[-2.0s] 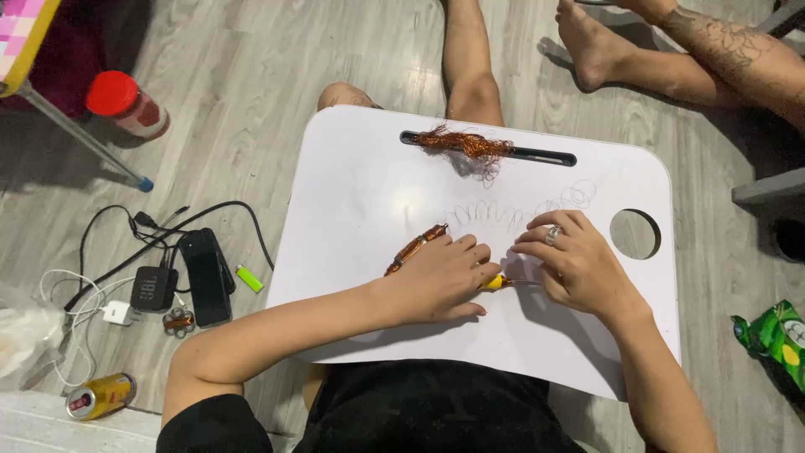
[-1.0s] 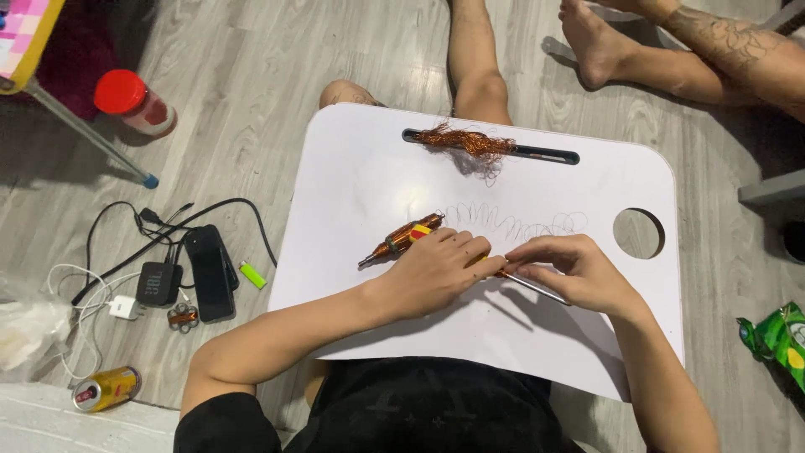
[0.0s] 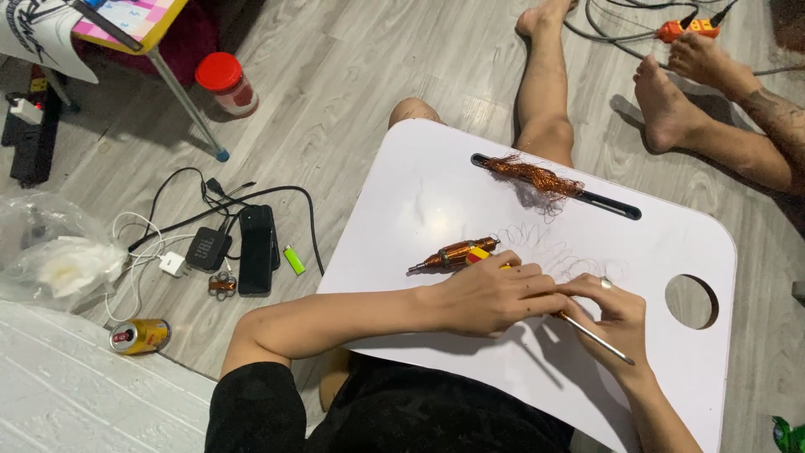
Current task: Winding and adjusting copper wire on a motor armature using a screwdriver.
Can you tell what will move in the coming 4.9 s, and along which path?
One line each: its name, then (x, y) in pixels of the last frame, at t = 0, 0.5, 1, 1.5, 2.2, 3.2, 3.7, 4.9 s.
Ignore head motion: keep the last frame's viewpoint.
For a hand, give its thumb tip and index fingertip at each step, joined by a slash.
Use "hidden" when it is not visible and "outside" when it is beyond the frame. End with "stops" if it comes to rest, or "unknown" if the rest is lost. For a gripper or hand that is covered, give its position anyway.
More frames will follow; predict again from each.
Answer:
yellow and red handled screwdriver: (543, 303) (527, 316) (526, 301) (517, 261) (536, 323) (531, 263) (522, 331) (507, 291)
thin copper wire strand: (560, 274) (582, 288) (587, 285) (539, 300) (565, 291) (557, 301) (564, 297) (555, 269)
left hand: (546, 311)/(561, 300) (543, 324)/(562, 295) (529, 302)/(535, 288) (535, 268)/(537, 271) (537, 337)/(564, 305) (526, 279)/(546, 277) (528, 351)/(558, 299) (517, 301)/(521, 296)
right hand: (554, 300)/(556, 292) (571, 294)/(572, 301) (576, 291)/(576, 296) (557, 309)/(546, 301) (576, 301)/(575, 290) (576, 306)/(564, 310) (573, 305)/(572, 296) (550, 317)/(539, 305)

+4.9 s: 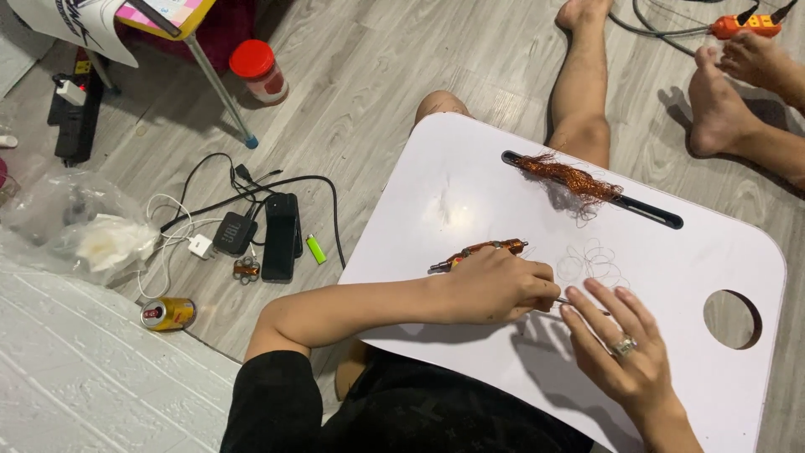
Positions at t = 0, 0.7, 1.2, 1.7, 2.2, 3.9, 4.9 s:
yellow and red handled screwdriver: (528, 292) (526, 265) (531, 278) (522, 205) (467, 136) hidden hidden
thin copper wire strand: (581, 273) (570, 296) (557, 298) (583, 290) (575, 242) (632, 282) (665, 257)
left hand: (538, 303)/(543, 298) (534, 274)/(536, 281) (538, 278)/(546, 282) (522, 215)/(524, 219) (474, 142)/(474, 140) unknown
right hand: (572, 322)/(562, 309) (579, 309)/(576, 299) (565, 318)/(562, 301) (591, 317)/(592, 319) (627, 307)/(624, 289) (704, 340)/(709, 326) (798, 319)/(801, 309)

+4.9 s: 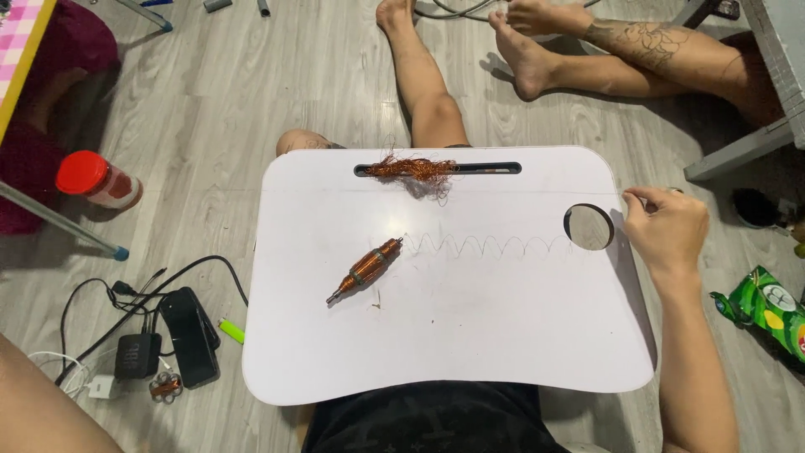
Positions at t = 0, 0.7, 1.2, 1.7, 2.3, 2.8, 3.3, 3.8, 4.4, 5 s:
yellow and red handled screwdriver: hidden (38, 182) (313, 195) (410, 249) (410, 250) (428, 286) (423, 307) (426, 364) (406, 377) (398, 368)
thin copper wire strand: (528, 191) (528, 199) (458, 249) (445, 263) (429, 275) (447, 270) (441, 275) (478, 281) (471, 264) (504, 283)
right hand: (634, 199)/(632, 190) (645, 204)/(644, 197) (541, 215)/(568, 160) (448, 307)/(455, 271) (438, 290)/(428, 285) (447, 273)/(436, 272) (454, 267)/(452, 273) (483, 206)/(484, 194) (462, 212)/(455, 207) (548, 202)/(552, 190)

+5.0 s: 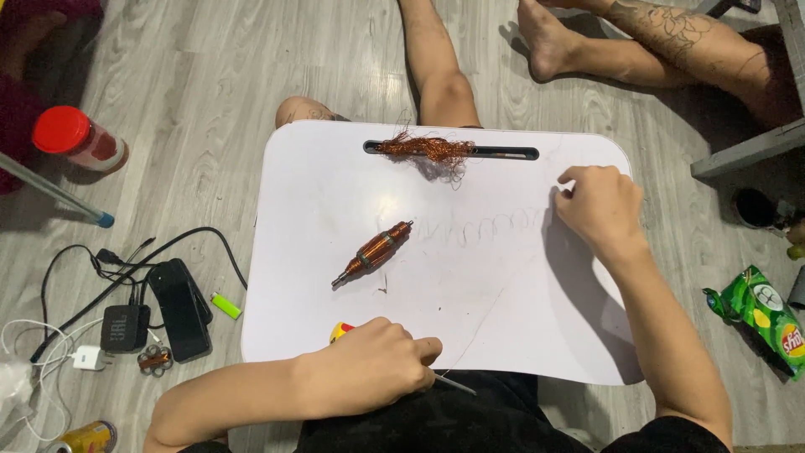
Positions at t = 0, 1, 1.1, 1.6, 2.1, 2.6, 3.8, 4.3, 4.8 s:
yellow and red handled screwdriver: (405, 361) (435, 234) (434, 240) (459, 272) (451, 286) (439, 235) (441, 239) (456, 293) (440, 267)
thin copper wire strand: (516, 277) (456, 265) (455, 260) (469, 256) (474, 260) (461, 264) (479, 261) (469, 257) (489, 257)
left hand: (410, 376)/(412, 383) (441, 248)/(448, 243) (440, 255)/(448, 240) (460, 281)/(475, 270) (451, 298)/(471, 255) (436, 244)/(453, 245) (442, 248)/(451, 244) (450, 300)/(468, 231) (441, 273)/(452, 271)
right hand: (563, 194)/(566, 182) (470, 269)/(462, 271) (470, 263)/(465, 269) (478, 254)/(471, 257) (491, 257)/(483, 257) (480, 270)/(468, 271) (500, 267)/(484, 265) (480, 252)/(474, 258) (502, 252)/(495, 255)

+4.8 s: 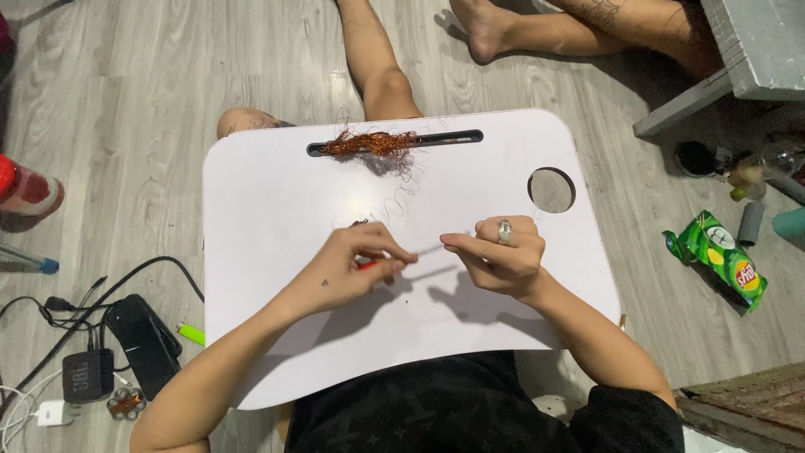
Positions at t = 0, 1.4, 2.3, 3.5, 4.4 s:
yellow and red handled screwdriver: (398, 258) (406, 252) (393, 228) (414, 290) (414, 269)
thin copper wire strand: (439, 240) (419, 254) (418, 255) (423, 259) (426, 246)
left hand: (399, 263)/(409, 260) (402, 256)/(417, 240) (392, 236)/(404, 229) (419, 304)/(422, 287) (413, 271)/(419, 266)
right hand: (450, 234)/(444, 238) (432, 254)/(427, 264) (430, 259)/(428, 263) (432, 251)/(432, 249) (437, 239)/(437, 239)

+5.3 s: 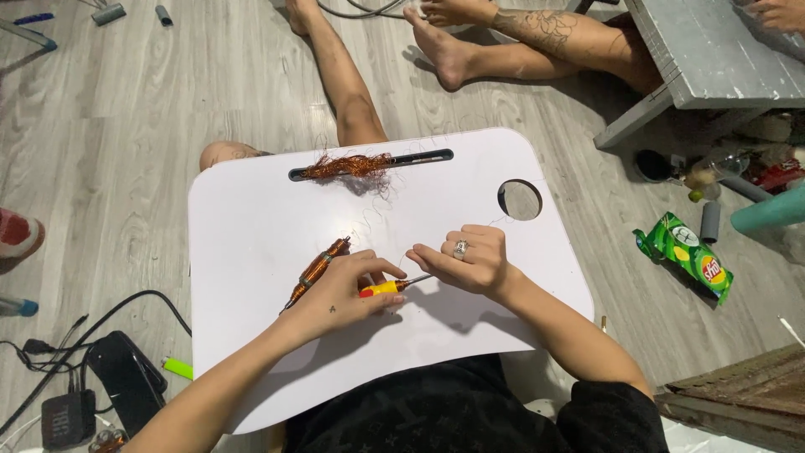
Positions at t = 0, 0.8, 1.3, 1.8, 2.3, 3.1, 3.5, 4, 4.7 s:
yellow and red handled screwdriver: (394, 287) (398, 314) (382, 297) (349, 238) (394, 303) (390, 316) (365, 263) (395, 306) (365, 271)
thin copper wire strand: (406, 257) (401, 279) (409, 283) (380, 270) (401, 256) (410, 262) (419, 269) (401, 273) (399, 276)
left hand: (403, 299)/(402, 276) (396, 332)/(397, 274) (391, 312)/(392, 299) (359, 244)/(363, 233) (391, 308)/(396, 257) (395, 322)/(400, 308) (369, 266)/(378, 262) (394, 316)/(395, 269) (367, 277)/(376, 273)
right hand: (419, 249)/(416, 249) (409, 276)/(408, 279) (414, 272)/(425, 269) (397, 275)/(397, 277) (415, 249)/(411, 253) (422, 247)/(418, 253) (434, 263)/(429, 270) (409, 265)/(412, 267) (415, 268)/(410, 275)

